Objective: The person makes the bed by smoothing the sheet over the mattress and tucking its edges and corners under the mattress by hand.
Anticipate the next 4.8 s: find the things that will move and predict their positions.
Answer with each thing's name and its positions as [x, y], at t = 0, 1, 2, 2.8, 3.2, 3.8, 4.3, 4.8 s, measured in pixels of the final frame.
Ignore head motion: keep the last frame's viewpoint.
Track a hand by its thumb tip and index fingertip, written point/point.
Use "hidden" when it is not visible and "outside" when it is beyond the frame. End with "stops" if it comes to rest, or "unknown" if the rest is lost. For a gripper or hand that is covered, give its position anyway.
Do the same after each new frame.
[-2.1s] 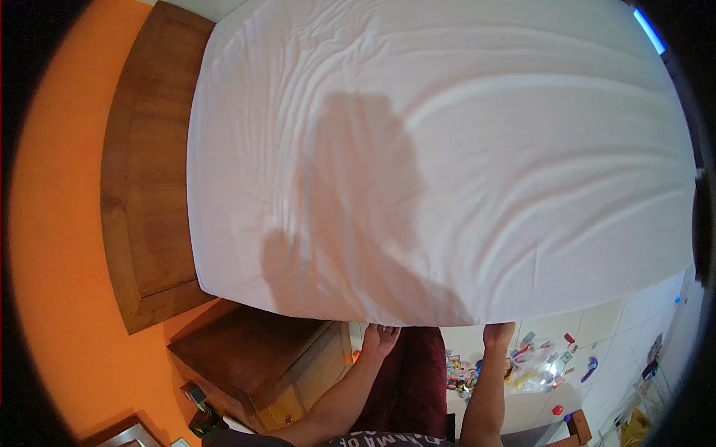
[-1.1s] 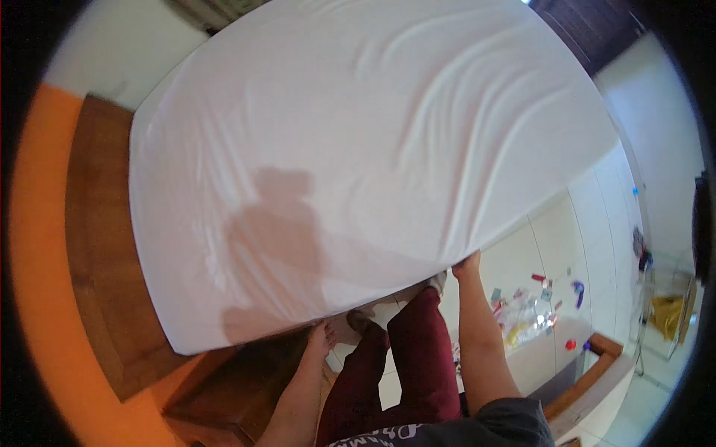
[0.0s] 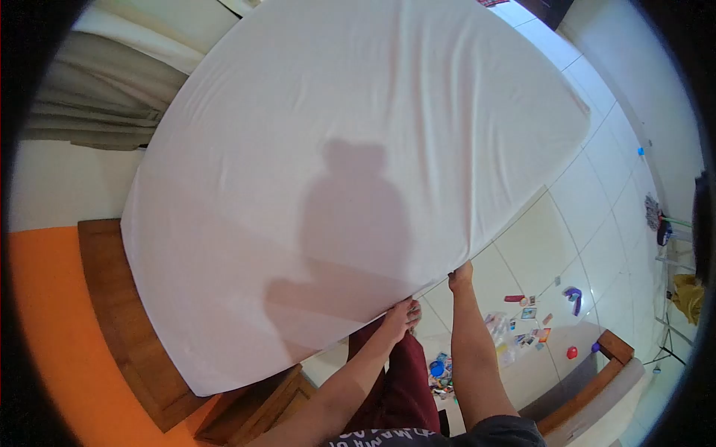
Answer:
white bed sheet: [324, 179] [448, 99] [420, 78] [438, 78] [429, 87] [336, 127] stops
left hand: [409, 296]/[413, 298] [518, 208]/[509, 217] [558, 163]/[559, 165] [552, 154]/[542, 138] [557, 156]/[549, 145] [605, 121]/[600, 127] [555, 43]/[550, 46] [478, 9]/[460, 10]
right hand: [461, 248]/[454, 248] [529, 196]/[524, 201] [583, 112]/[589, 114] [593, 117]/[593, 120] [587, 120]/[588, 126] [594, 91]/[595, 95] [562, 39]/[564, 43] outside

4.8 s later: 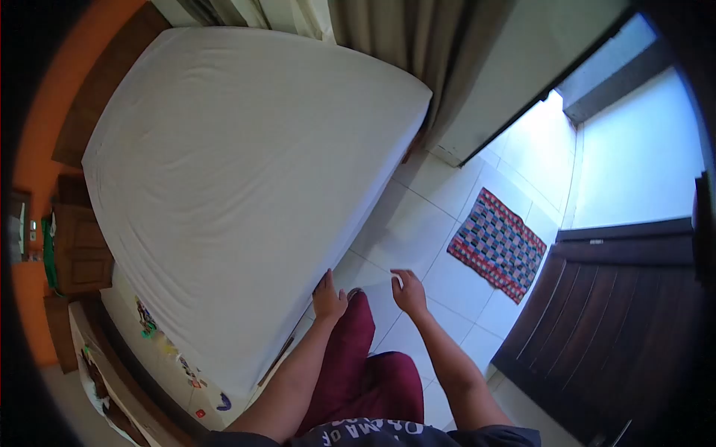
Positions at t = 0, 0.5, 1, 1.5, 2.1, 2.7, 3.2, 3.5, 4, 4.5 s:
white bed sheet: [235, 179] [260, 191] [282, 198] [268, 186] [268, 194] [287, 178] [302, 179] [299, 184] [310, 194] [292, 215]
left hand: [342, 291]/[327, 270] [364, 259]/[342, 251] [367, 236]/[343, 246] [359, 233]/[334, 242] [364, 247]/[344, 240] [389, 204]/[369, 201] [393, 199]/[366, 201] [380, 190]/[357, 199] [390, 215]/[365, 210] [344, 277]/[322, 277]
right hand: [395, 279]/[395, 272] [406, 160]/[402, 152] [403, 162]/[397, 153] [412, 158]/[403, 152] [409, 162]/[402, 149] [424, 131]/[421, 121] [422, 139]/[413, 131] [415, 142]/[411, 134] [406, 173]/[395, 162] [404, 180]/[390, 169]

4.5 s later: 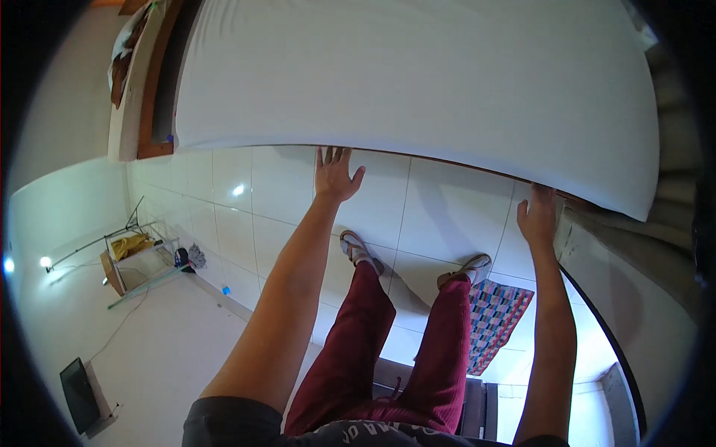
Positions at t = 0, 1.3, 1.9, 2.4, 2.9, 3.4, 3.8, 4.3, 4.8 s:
white bed sheet: [408, 67] [260, 47] [242, 40] [226, 31] [217, 5] outside outside outside outside
left hand: [360, 170]/[347, 143] [241, 175]/[245, 170] [221, 146]/[225, 143] [201, 127]/[212, 124] [185, 98]/[196, 97] [207, 91]/[217, 93] [210, 80]/[217, 85] [189, 99]/[192, 98] [222, 23]/[228, 23]
right hand: [523, 203]/[531, 179] [287, 174]/[296, 169] [251, 151]/[257, 156] [181, 102]/[182, 94] [180, 100]/[184, 86] [182, 98]/[186, 83] [178, 95]/[182, 84] [207, 61]/[214, 50] [229, 58]/[235, 58]

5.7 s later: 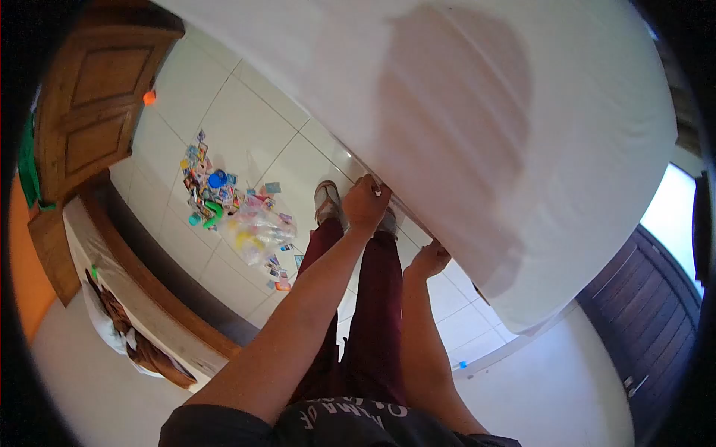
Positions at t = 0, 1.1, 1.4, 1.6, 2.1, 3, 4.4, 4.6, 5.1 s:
white bed sheet: [492, 123] [449, 130] [453, 135] [461, 139] [457, 140] [458, 107] outside outside outside
left hand: [380, 188]/[376, 184] [343, 131]/[350, 128] [339, 134]/[348, 131] [337, 146]/[346, 142] [358, 147]/[353, 135] [359, 148]/[356, 123] [232, 50]/[242, 28] [224, 42]/[237, 28] [157, 0]/outside
right hand: [439, 236]/[439, 240] [478, 256]/[474, 236] [474, 254]/[471, 240] [473, 260]/[469, 246] [459, 251]/[459, 255] [445, 247]/[446, 244] [256, 79]/[286, 71] [267, 88]/[289, 79] [183, 26]/[196, 14]

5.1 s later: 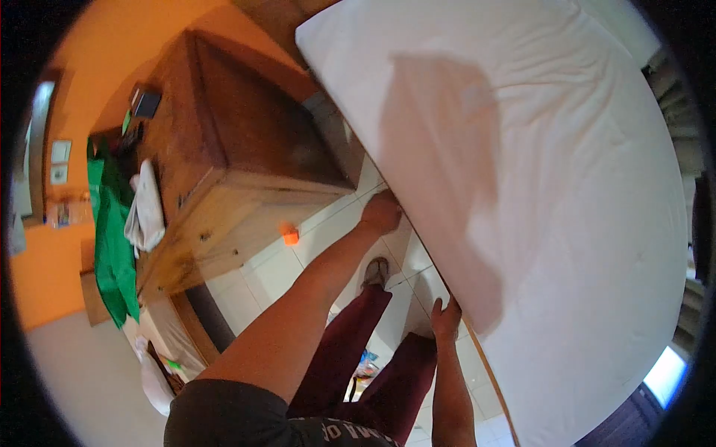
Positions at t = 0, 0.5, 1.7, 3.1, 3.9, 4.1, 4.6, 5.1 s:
white bed sheet: [526, 201] [510, 193] [494, 204] [530, 195] [500, 206] [569, 208] stops
left hand: [398, 209]/[402, 199] [382, 164]/[386, 164] [380, 197]/[387, 176] [400, 248]/[409, 230] [413, 230]/[421, 218] [411, 271]/[422, 260] [481, 347]/[507, 322] [408, 222]/[411, 200]
right hand: [440, 301]/[454, 289] [437, 281]/[445, 280] [425, 249]/[438, 242] [425, 276]/[436, 271] [435, 289]/[444, 281] [442, 321]/[451, 315] [397, 405]/[401, 401] [403, 397]/[405, 390]

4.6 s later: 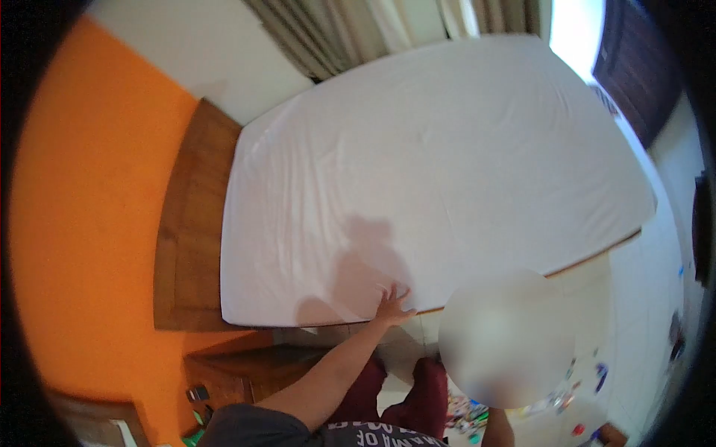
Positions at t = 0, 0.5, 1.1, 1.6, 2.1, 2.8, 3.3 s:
left hand: [414, 314]/[408, 288] [307, 330]/[307, 323] unknown
right hand: [486, 386]/[490, 381] [439, 381]/[442, 377] [438, 406]/[443, 398] [410, 387]/[413, 381] [436, 319]/[440, 315] [346, 305]/[355, 300] outside

